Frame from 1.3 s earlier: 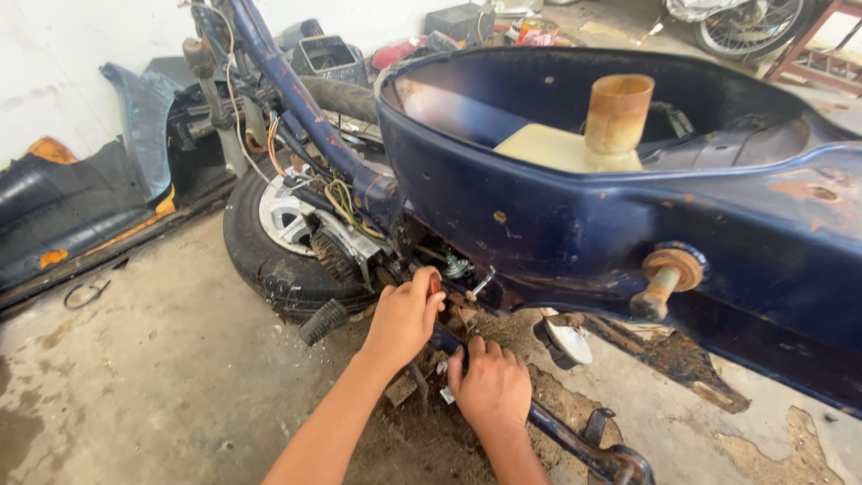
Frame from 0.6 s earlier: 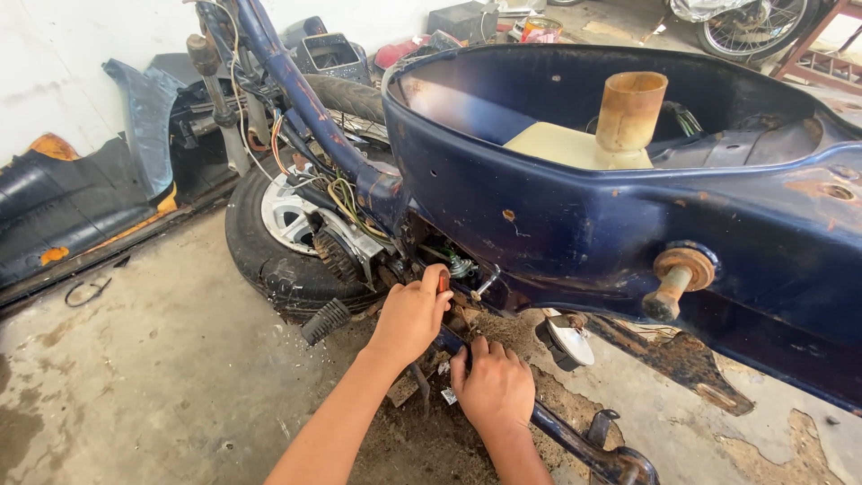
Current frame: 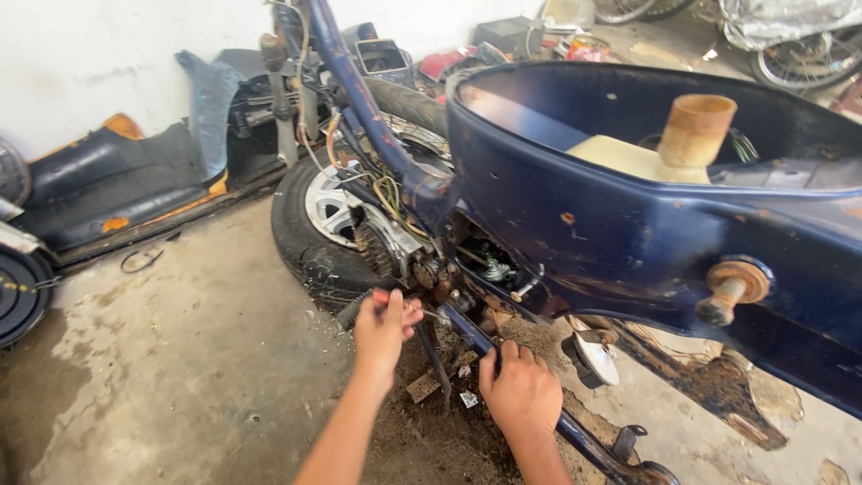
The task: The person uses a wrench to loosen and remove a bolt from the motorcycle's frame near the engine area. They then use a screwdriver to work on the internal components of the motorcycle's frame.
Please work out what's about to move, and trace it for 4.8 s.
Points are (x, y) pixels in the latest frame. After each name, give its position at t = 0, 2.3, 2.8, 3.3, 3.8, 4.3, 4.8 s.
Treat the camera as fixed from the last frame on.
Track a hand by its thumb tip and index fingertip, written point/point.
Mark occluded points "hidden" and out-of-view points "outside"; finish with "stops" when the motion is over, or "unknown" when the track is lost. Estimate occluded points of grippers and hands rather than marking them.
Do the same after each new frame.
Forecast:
left hand: (398, 298)/(403, 303) (456, 336)/(462, 358) unknown

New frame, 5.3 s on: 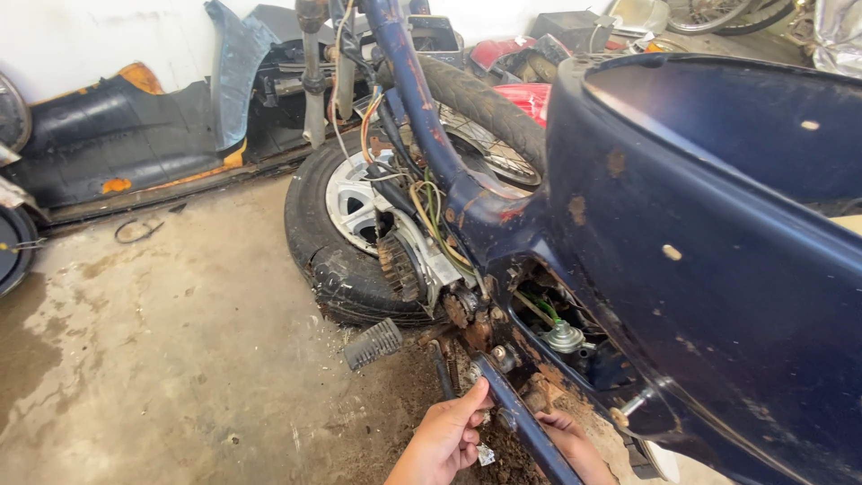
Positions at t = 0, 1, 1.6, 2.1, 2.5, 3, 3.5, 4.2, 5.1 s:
right hand: (529, 422)/(525, 426) (532, 414)/(525, 418) (532, 417)/(525, 422) (530, 407)/(509, 426) (530, 416)/(528, 411) (517, 412)/(521, 405) (530, 407)/(514, 412) (525, 419)/(523, 413) (509, 404)/(524, 425)

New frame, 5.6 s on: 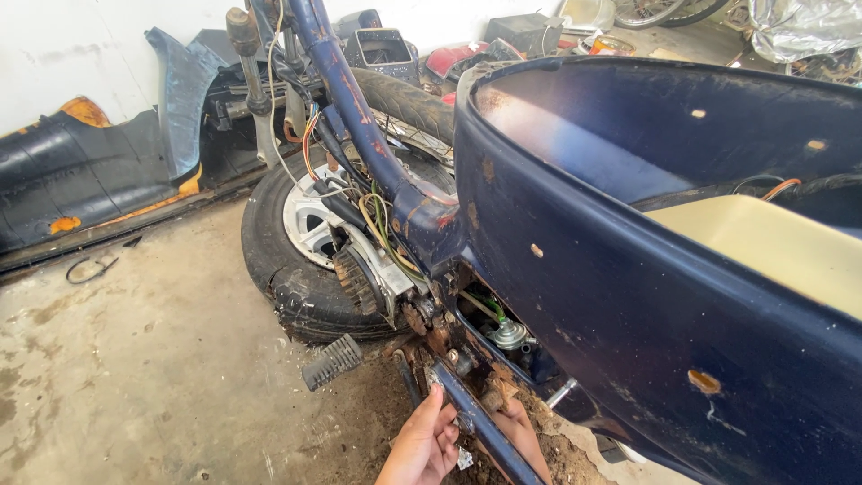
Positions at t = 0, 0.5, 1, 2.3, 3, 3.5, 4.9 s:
right hand: (486, 412)/(505, 415) (486, 414)/(482, 419) (496, 413)/(493, 414) (492, 416)/(500, 424) (494, 417)/(493, 410) (506, 419)/(516, 411) (502, 424)/(518, 439)

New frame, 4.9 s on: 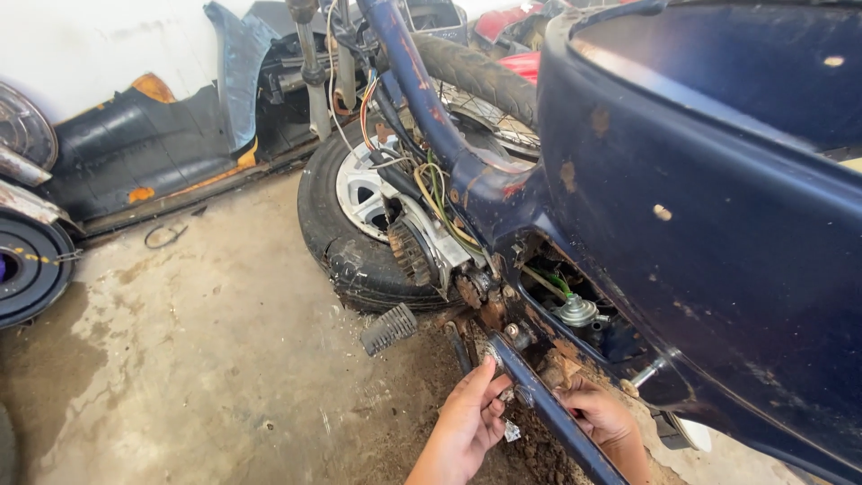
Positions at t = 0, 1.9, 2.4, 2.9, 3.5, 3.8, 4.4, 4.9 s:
red-orange handled screwdriver: (571, 411) hidden (564, 461) outside (567, 393) (571, 392) (579, 390) (589, 420)
left hand: (492, 354)/(494, 368) (467, 346)/(518, 351) (478, 339)/(511, 344) (486, 339)/(510, 342) (484, 340)/(500, 339) (484, 337)/(516, 341) (476, 336)/(521, 344) (476, 335)/(526, 343)

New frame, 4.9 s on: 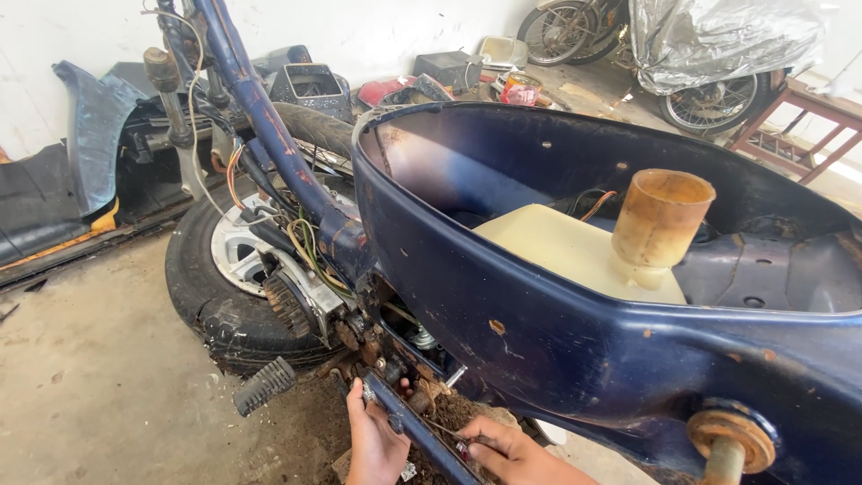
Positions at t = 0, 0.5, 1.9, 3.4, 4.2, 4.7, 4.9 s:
red-orange handled screwdriver: (458, 436) (502, 446) (412, 366) (429, 375) (430, 378) (419, 362) (393, 365)
left hand: (357, 379)/(404, 378) (365, 379)/(397, 383) (367, 384)/(406, 381) (367, 384)/(402, 378) (386, 386)/(395, 384) stops
right hand: (473, 445)/(461, 444) (487, 451)/(486, 432) (404, 376)/(410, 354) (420, 388)/(429, 365) (420, 385)/(428, 372) (409, 372)/(416, 356) (394, 376)/(398, 361)

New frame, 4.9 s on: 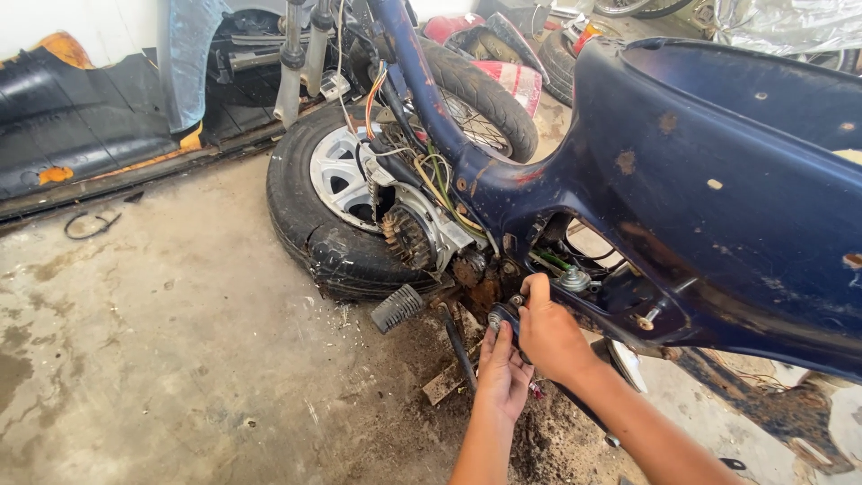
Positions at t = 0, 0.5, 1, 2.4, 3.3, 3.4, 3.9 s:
red-orange handled screwdriver: (524, 300) (542, 296) (555, 306) (561, 295) (569, 302) (574, 310) (555, 301)
left hand: (506, 325)/(494, 324) (508, 324)/(502, 322) (475, 317)/(518, 317) (485, 318)/(518, 314) (487, 321)/(526, 322) (486, 321)/(528, 321) (487, 322)/(524, 327)
right hand: (526, 310)/(528, 297) (537, 309)/(540, 293) (552, 320)/(551, 301) (542, 300)/(560, 281) (555, 301)/(567, 281) (563, 303)/(573, 288) (544, 300)/(552, 287)

